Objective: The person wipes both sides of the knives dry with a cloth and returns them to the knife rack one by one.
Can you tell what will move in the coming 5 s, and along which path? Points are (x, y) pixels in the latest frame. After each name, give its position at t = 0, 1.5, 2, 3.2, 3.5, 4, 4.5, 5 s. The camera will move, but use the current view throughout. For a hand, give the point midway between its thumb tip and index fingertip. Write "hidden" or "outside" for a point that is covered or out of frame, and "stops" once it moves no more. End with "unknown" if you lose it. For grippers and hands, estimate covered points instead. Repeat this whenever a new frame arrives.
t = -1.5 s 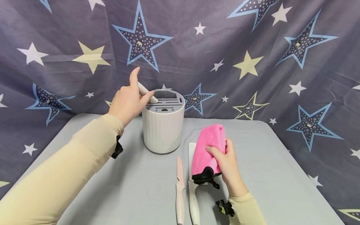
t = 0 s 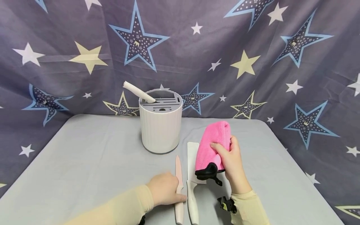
pink cloth with black trim: (213, 148) (211, 149) (212, 148) (206, 146) (203, 145) (194, 147) (185, 152) (194, 145)
small knife with pale pink blade: (179, 188) (166, 168) (168, 161) (177, 162) (177, 161) (174, 159) (172, 156) (175, 159)
left hand: (175, 195) (160, 174) (163, 168) (175, 170) (176, 168) (174, 165) (173, 162) (176, 165)
right hand: (211, 140) (209, 141) (208, 139) (202, 144) (199, 145) (191, 149) (182, 154) (192, 148)

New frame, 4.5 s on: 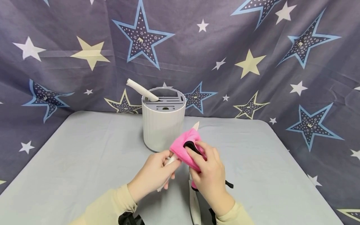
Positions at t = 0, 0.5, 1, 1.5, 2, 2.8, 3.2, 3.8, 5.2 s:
pink cloth with black trim: (189, 153) (198, 145) (208, 141) (205, 142) (198, 144) (193, 147) (199, 143) (201, 142) (195, 140)
left hand: (176, 162) (180, 166) (180, 169) (179, 168) (179, 164) (178, 165) (179, 169) (179, 169) (176, 165)
right hand: (186, 155) (195, 148) (204, 143) (201, 144) (195, 148) (191, 151) (198, 146) (198, 145) (192, 141)

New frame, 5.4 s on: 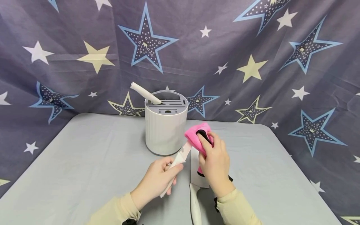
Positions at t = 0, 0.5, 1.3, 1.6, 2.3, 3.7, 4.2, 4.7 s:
pink cloth with black trim: (200, 141) (205, 143) (200, 146) (199, 149) (195, 158) (206, 152) (198, 157) (203, 154)
small knife with pale pink blade: (179, 160) (177, 157) (180, 154) (180, 152) (181, 154) (185, 157) (183, 156) (186, 156)
left hand: (178, 167) (177, 163) (176, 159) (176, 158) (177, 158) (179, 163) stops
right hand: (196, 141) (203, 135) (198, 137) (196, 141) (191, 147) (202, 144) (193, 147) (200, 144)

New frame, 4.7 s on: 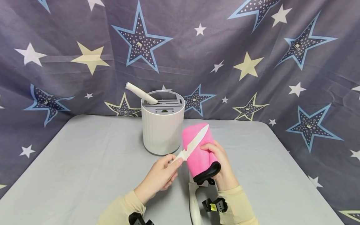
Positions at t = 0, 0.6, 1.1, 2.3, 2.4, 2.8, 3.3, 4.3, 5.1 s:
pink cloth with black trim: (200, 153) (210, 148) (212, 147) (208, 148) (207, 149) (197, 155) (207, 149) (208, 146) (196, 151)
small knife with pale pink blade: (183, 156) (185, 159) (185, 159) (184, 159) (184, 158) (182, 156) (185, 158) (179, 152) (179, 148)
left hand: (178, 162) (179, 166) (178, 167) (178, 165) (177, 165) (177, 163) (180, 165) (173, 157) (177, 155)
right hand: (197, 143) (207, 140) (209, 139) (205, 141) (203, 142) (192, 146) (204, 141) (206, 138) (194, 141)

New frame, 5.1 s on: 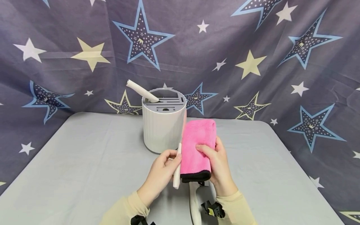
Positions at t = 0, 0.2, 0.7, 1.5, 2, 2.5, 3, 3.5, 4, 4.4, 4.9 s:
pink cloth with black trim: (197, 150) (196, 153) (193, 163) (199, 154) (200, 152) (196, 158) (191, 168) (194, 162) (201, 153) (206, 147) (207, 149)
small knife with pale pink blade: (180, 148) (178, 145) (174, 140) (181, 147) (182, 149) (179, 146) (174, 140) (177, 142) (183, 149) (184, 149) (180, 146)
left hand: (178, 155) (177, 153) (172, 148) (179, 156) (181, 158) (178, 155) (172, 150) (175, 152) (179, 159) (178, 157) (172, 151)
right hand: (196, 140) (194, 142) (188, 149) (195, 142) (197, 141) (192, 146) (186, 153) (190, 147) (198, 141) (206, 136) (207, 136)

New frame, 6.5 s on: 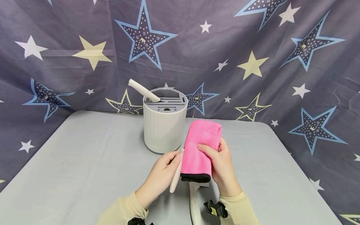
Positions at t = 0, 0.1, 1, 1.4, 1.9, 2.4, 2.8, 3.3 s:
pink cloth with black trim: (200, 151) (200, 151) (193, 167) (193, 168) (197, 159) (199, 157) (196, 161) (190, 173)
small knife with pale pink blade: (182, 152) (182, 152) (175, 147) (175, 148) (181, 154) (181, 155) (179, 150) (173, 141)
left hand: (179, 153) (179, 153) (172, 149) (173, 150) (179, 155) (181, 157) (177, 153) (170, 145)
right hand: (198, 140) (197, 141) (187, 153) (187, 153) (192, 146) (193, 145) (190, 149) (183, 159)

